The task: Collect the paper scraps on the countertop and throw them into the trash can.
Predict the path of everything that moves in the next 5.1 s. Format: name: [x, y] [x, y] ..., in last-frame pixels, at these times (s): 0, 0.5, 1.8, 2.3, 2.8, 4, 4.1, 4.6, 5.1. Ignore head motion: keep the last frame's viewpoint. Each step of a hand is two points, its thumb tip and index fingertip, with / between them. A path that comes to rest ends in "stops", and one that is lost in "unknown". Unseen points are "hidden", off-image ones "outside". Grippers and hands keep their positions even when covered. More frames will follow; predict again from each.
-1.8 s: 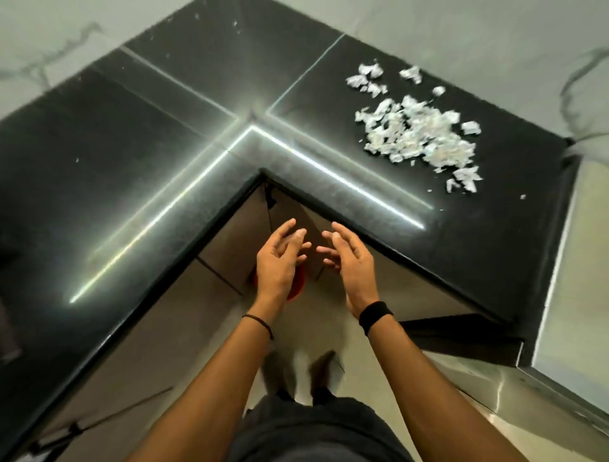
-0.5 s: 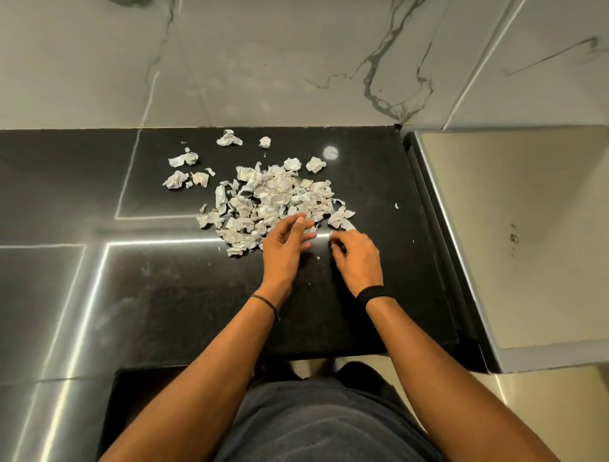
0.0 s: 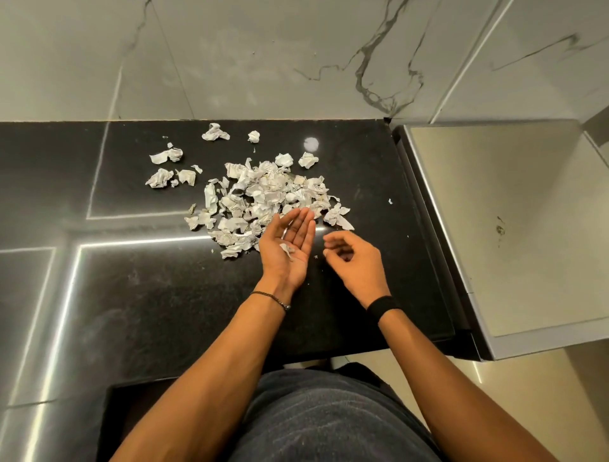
handful of white paper scraps: [286, 249] [279, 251] [271, 245] [275, 244] [302, 241] [303, 229] [309, 228] [308, 229] [319, 233]
left hand: [284, 215]/[303, 215] [276, 215]/[295, 214] [264, 210]/[281, 206] [269, 209]/[287, 206] [299, 207]/[318, 205] [294, 201]/[311, 201] [298, 198]/[318, 199] [292, 202]/[312, 199] [305, 210]/[322, 202]
right hand: [328, 253]/[325, 240] [315, 252]/[310, 244] [321, 236]/[316, 227] [314, 230]/[312, 223] [348, 227]/[350, 217] [341, 210]/[343, 204] [331, 217]/[328, 208] [349, 212]/[345, 210] [352, 214]/[346, 205]

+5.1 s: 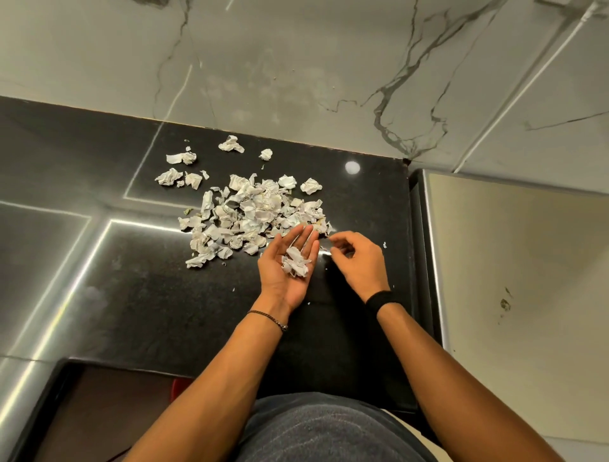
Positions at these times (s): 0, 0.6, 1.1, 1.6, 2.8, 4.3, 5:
handful of white paper scraps: [295, 262] [313, 261] [331, 261] [320, 262] [308, 270] [182, 407] [149, 442]
left hand: [285, 235]/[305, 231] [300, 234]/[320, 230] [320, 234]/[340, 229] [306, 237]/[325, 231] [294, 244]/[313, 232] [163, 411]/[181, 396] [120, 444]/[136, 430]
right hand: [333, 250]/[330, 239] [335, 249]/[333, 240] [387, 251]/[385, 242] [336, 257]/[330, 250] [347, 238]/[337, 228] [182, 400]/[177, 401] [165, 418]/[167, 406]

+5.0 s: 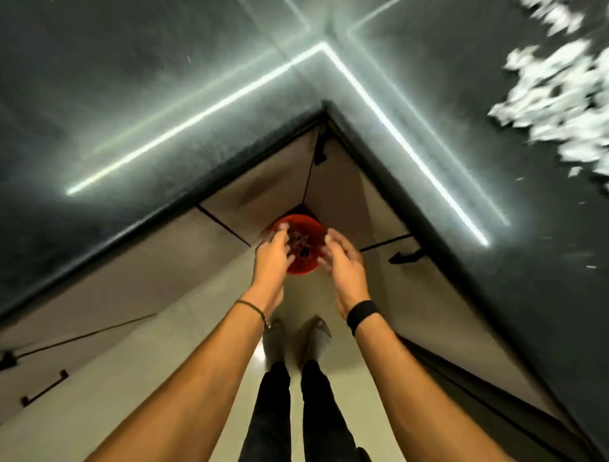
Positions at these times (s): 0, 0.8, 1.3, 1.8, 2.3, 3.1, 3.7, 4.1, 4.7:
handful of white paper scraps: hidden hidden hidden hidden [500, 102] [470, 63] [472, 56] [461, 50] [476, 51]
left hand: [287, 223]/[293, 225] [489, 168]/[494, 152] [517, 60]/[517, 59] [535, 52]/[542, 65] [502, 22]/[514, 37] [488, 26]/[512, 39] [485, 14]/[511, 30] [475, 12]/[497, 27] [490, 13]/[516, 31]
right hand: [326, 238]/[327, 231] [528, 212]/[542, 184] [517, 125]/[525, 100] [538, 85]/[546, 76] [485, 116]/[506, 100] [506, 109]/[515, 104] [539, 22]/[544, 15] [544, 89]/[551, 81] [521, 109]/[533, 101]

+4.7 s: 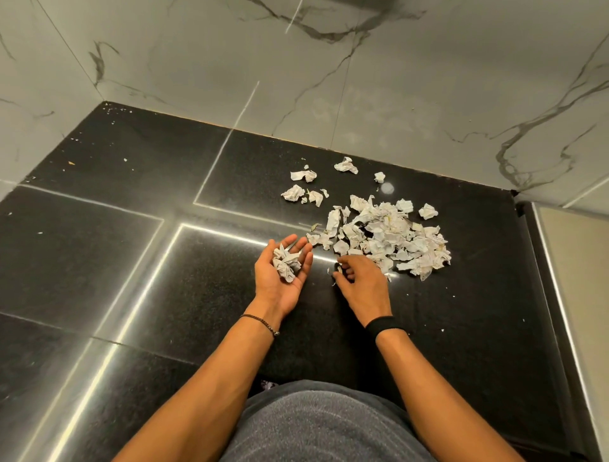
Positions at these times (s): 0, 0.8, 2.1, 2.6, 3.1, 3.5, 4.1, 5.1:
handful of white paper scraps: [286, 263] [287, 261] [275, 251] [273, 244] [283, 236] [272, 229] [279, 230] [266, 224]
left hand: [277, 242]/[298, 240] [278, 240]/[300, 240] [265, 230]/[284, 229] [259, 222]/[283, 221] [267, 216]/[292, 215] [258, 208]/[279, 207] [267, 211]/[287, 208] [255, 205]/[274, 203]
right hand: [335, 272]/[337, 262] [328, 274]/[327, 263] [305, 233]/[304, 228] [312, 226]/[310, 223] [293, 213]/[286, 209] [312, 200]/[313, 196] [316, 227]/[310, 219] [303, 200]/[303, 199]

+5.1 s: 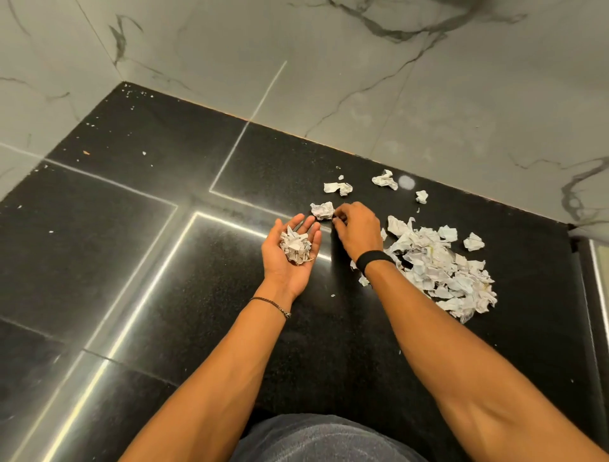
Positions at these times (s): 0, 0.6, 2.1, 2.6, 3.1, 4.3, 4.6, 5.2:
handful of white paper scraps: [296, 246] [315, 235] [278, 428] [276, 414] [275, 402] [275, 402] [275, 402] hidden
left hand: [285, 223]/[306, 222] [306, 221]/[332, 219] outside/[281, 447] unknown
right hand: [336, 219]/[336, 216] [369, 226]/[357, 218] [287, 460]/[282, 445] unknown

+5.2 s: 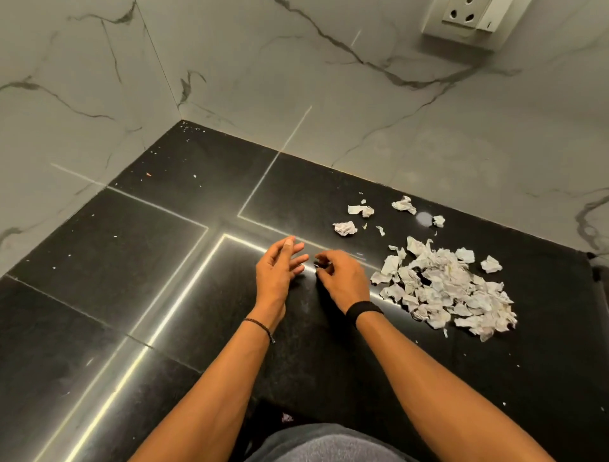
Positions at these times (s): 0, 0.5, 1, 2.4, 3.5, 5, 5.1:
crumpled white paper wad: [344, 229] [344, 229] [343, 227] [331, 224] [330, 219] [346, 222] [347, 223]
elongated white paper scrap: [361, 211] [361, 211] [361, 211] [363, 205] [317, 209] [333, 212] [334, 212]
left hand: [292, 245]/[297, 241] [301, 223]/[313, 224] [302, 210]/[316, 207] [328, 205]/[344, 201] [319, 200]/[341, 194] [334, 202]/[361, 200] [333, 201]/[361, 201]
right hand: [319, 270]/[318, 257] [320, 249]/[319, 241] [349, 233]/[343, 220] [367, 205]/[364, 195] [353, 200]/[349, 195] [405, 210]/[400, 198] [404, 212]/[398, 203]

